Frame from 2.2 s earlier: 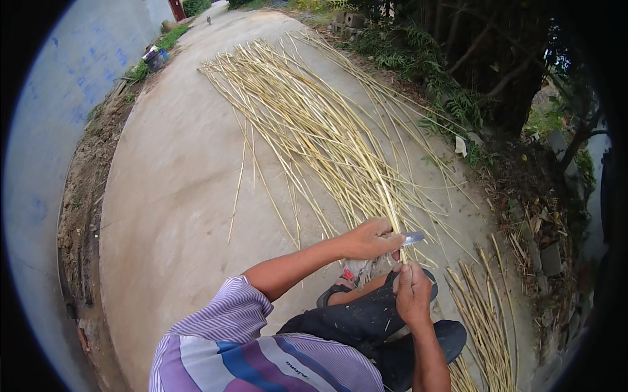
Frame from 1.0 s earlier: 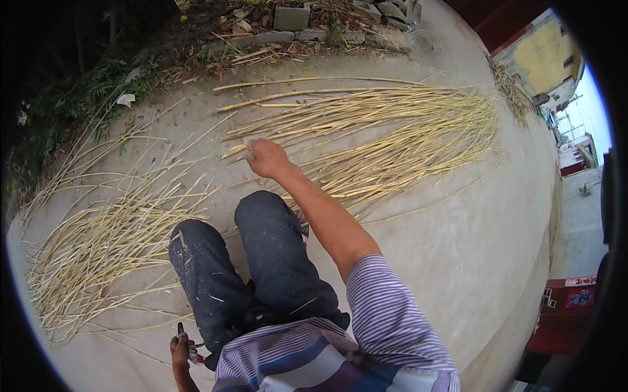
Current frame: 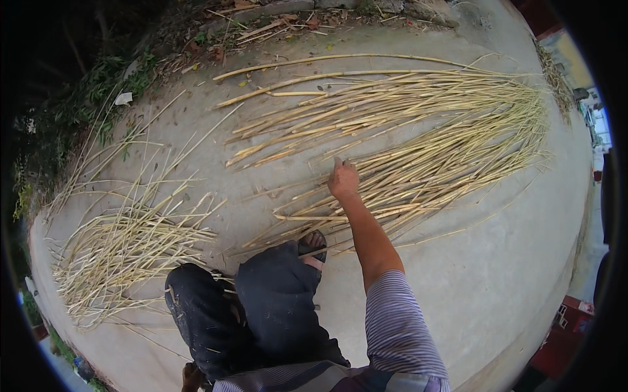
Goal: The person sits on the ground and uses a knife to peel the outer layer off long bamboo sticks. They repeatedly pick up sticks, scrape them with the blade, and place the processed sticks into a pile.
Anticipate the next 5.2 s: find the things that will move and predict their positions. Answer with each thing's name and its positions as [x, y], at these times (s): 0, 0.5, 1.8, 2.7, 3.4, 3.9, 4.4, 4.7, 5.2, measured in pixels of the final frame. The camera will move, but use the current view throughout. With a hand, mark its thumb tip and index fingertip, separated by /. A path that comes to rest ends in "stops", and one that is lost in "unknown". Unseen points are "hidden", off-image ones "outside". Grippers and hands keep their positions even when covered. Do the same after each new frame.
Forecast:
knife with cloth-wrapped handle: hidden hidden hidden [158, 333] [109, 333] [98, 371] [114, 346] [123, 334] [125, 320]
long yellow bamboo stick: [348, 122] [348, 122] [342, 127] [367, 146] [192, 341] [236, 383] outside [297, 338] [395, 213]
left hand: [200, 365]/[200, 367] [188, 365]/[189, 364] [193, 367]/[191, 362] [160, 326]/[159, 331] [94, 334]/[110, 321] [87, 365]/[94, 357] unknown
right hand: [334, 174]/[337, 161] [352, 145]/[359, 133] [316, 152]/[317, 139] [306, 171]/[306, 157] [249, 287]/[233, 271] [287, 297]/[274, 292] outside [244, 363]/[223, 360] [355, 225]/[353, 222]

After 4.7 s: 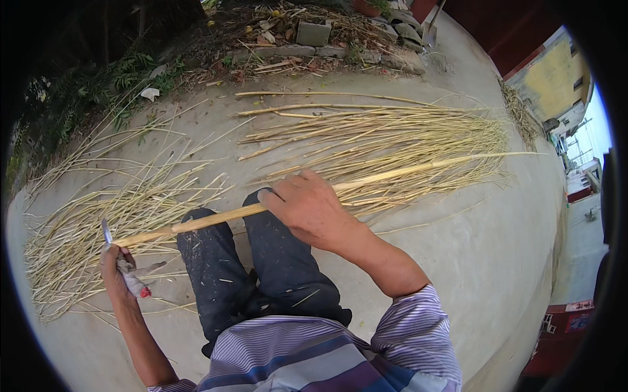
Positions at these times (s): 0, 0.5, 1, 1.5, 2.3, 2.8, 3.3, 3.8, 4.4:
knife with cloth-wrapped handle: [122, 261] [132, 242] [141, 296] [166, 328] [160, 299] [151, 285] [130, 269] [130, 274] [141, 325]
long yellow bamboo stick: [324, 190] [368, 198] [361, 203] [361, 203] hidden hidden hidden hidden hidden
thick bamboo stick with ragged end: [339, 131] [339, 131] [339, 131] [339, 131] [321, 135] [324, 112] [322, 143] [315, 157] [327, 180]
left hand: [110, 249]/[114, 250] [129, 226]/[132, 230] [135, 283]/[138, 291] [161, 317]/[163, 326] [158, 289]/[159, 295] [147, 273]/[149, 280] [112, 261]/[129, 250] [118, 265]/[119, 250] [131, 317]/[127, 303]
right hand: [286, 210]/[273, 199] [338, 201]/[336, 199] [294, 174]/[293, 167] [275, 161]/[273, 151] [279, 155]/[283, 148] [243, 151]/[246, 142] [200, 216]/[195, 206] [186, 245]/[176, 224] [379, 115]/[372, 109]

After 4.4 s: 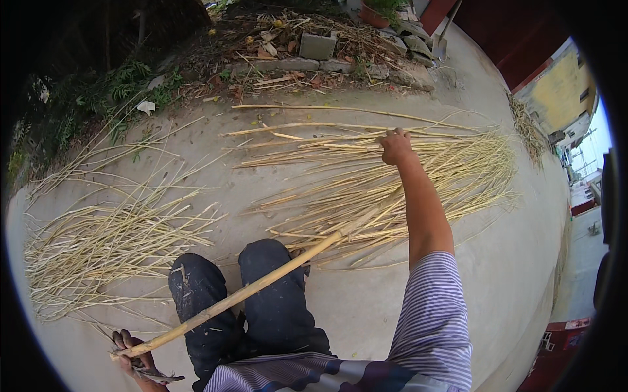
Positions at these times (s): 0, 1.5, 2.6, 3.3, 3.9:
knife with cloth-wrapped handle: [133, 363] [113, 298] [121, 344] [122, 342] [114, 340]
thick bamboo stick with ragged end: [319, 247] [228, 242] [214, 294] [196, 306] [174, 311]
left hand: [124, 356]/[120, 340] [130, 311]/[117, 284] [134, 364]/[127, 344] [135, 359]/[121, 335] [117, 371]/[118, 319]
right hand: [388, 149]/[381, 141] [153, 304]/[127, 279] [139, 358]/[125, 335] [133, 357]/[128, 342] [117, 368]/[101, 347]

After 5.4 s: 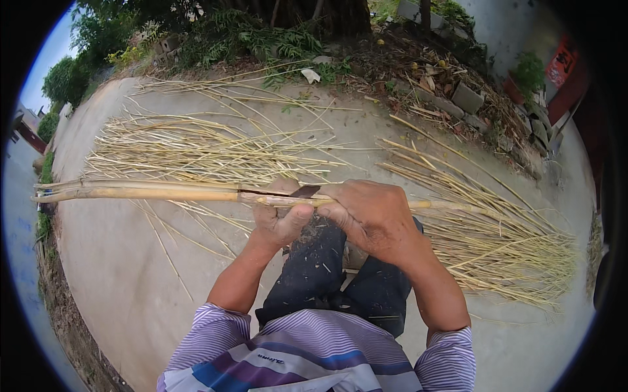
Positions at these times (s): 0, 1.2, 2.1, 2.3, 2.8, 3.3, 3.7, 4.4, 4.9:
knife with cloth-wrapped handle: [297, 199] [263, 187] [285, 208] [264, 203] [270, 208] [270, 211] [217, 210] [238, 220] [226, 225]
thick bamboo stick with ragged end: [329, 201] [303, 191] [293, 212] [287, 208] [286, 214] [286, 216] [279, 213] [263, 223] [240, 224]
left hand: [297, 209]/[294, 192] [260, 191]/[264, 190] [287, 217]/[282, 199] [253, 210]/[261, 195] [261, 214]/[259, 199] [281, 223]/[273, 214] [229, 209]/[239, 203] [245, 230]/[249, 217] [209, 231]/[226, 226]
right hand: [333, 212]/[339, 199] [319, 201]/[320, 191] [294, 220]/[302, 217] [299, 219]/[306, 213] [291, 224]/[292, 211] [294, 226]/[297, 218] [306, 226]/[310, 218] [291, 234]/[297, 224] [270, 229]/[278, 225]

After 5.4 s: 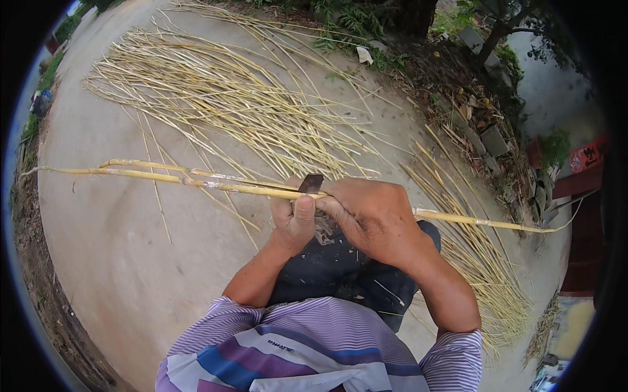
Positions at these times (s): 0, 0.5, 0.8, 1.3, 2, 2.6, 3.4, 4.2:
knife with cloth-wrapped handle: [312, 196] [289, 192] [293, 194] [287, 187] [283, 186] [303, 192] [291, 184] [319, 195]
thick bamboo stick with ragged end: [294, 194] [273, 183] [272, 181] [259, 175] [253, 171] [249, 168] [242, 158] [239, 158]
left hand: [303, 201]/[311, 193] [286, 182]/[302, 195] [278, 179]/[298, 193] [282, 174]/[295, 188] [283, 174]/[294, 181] [291, 173]/[306, 189] [294, 171]/[303, 190] [313, 175]/[319, 192]
right hand: [327, 206]/[339, 208] [326, 195]/[341, 199] [333, 195]/[348, 199] [336, 194]/[348, 196] [345, 193]/[353, 197] [349, 192]/[354, 196] [353, 194]/[358, 200] [351, 193]/[357, 202]

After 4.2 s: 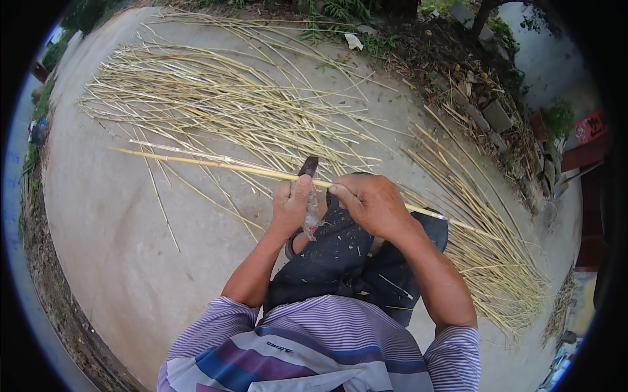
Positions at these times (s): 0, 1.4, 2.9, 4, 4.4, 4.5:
knife with cloth-wrapped handle: [309, 192] [321, 188] [333, 193] [316, 137] [262, 204] [249, 225]
thick bamboo stick with ragged end: [221, 165] [231, 153] [266, 159] hidden hidden hidden
slender yellow bamboo stick: hidden hidden hidden [479, 268] [445, 275] [444, 275]
left hand: [300, 172]/[310, 188] [319, 173]/[317, 190] [343, 185]/[341, 203] [326, 133]/[311, 133] [282, 202]/[270, 199] [268, 220]/[257, 218]
right hand: [339, 188]/[348, 196] [359, 192]/[363, 194] [361, 198]/[361, 203] [445, 249]/[447, 246] [390, 286]/[401, 290] [389, 280]/[393, 285]

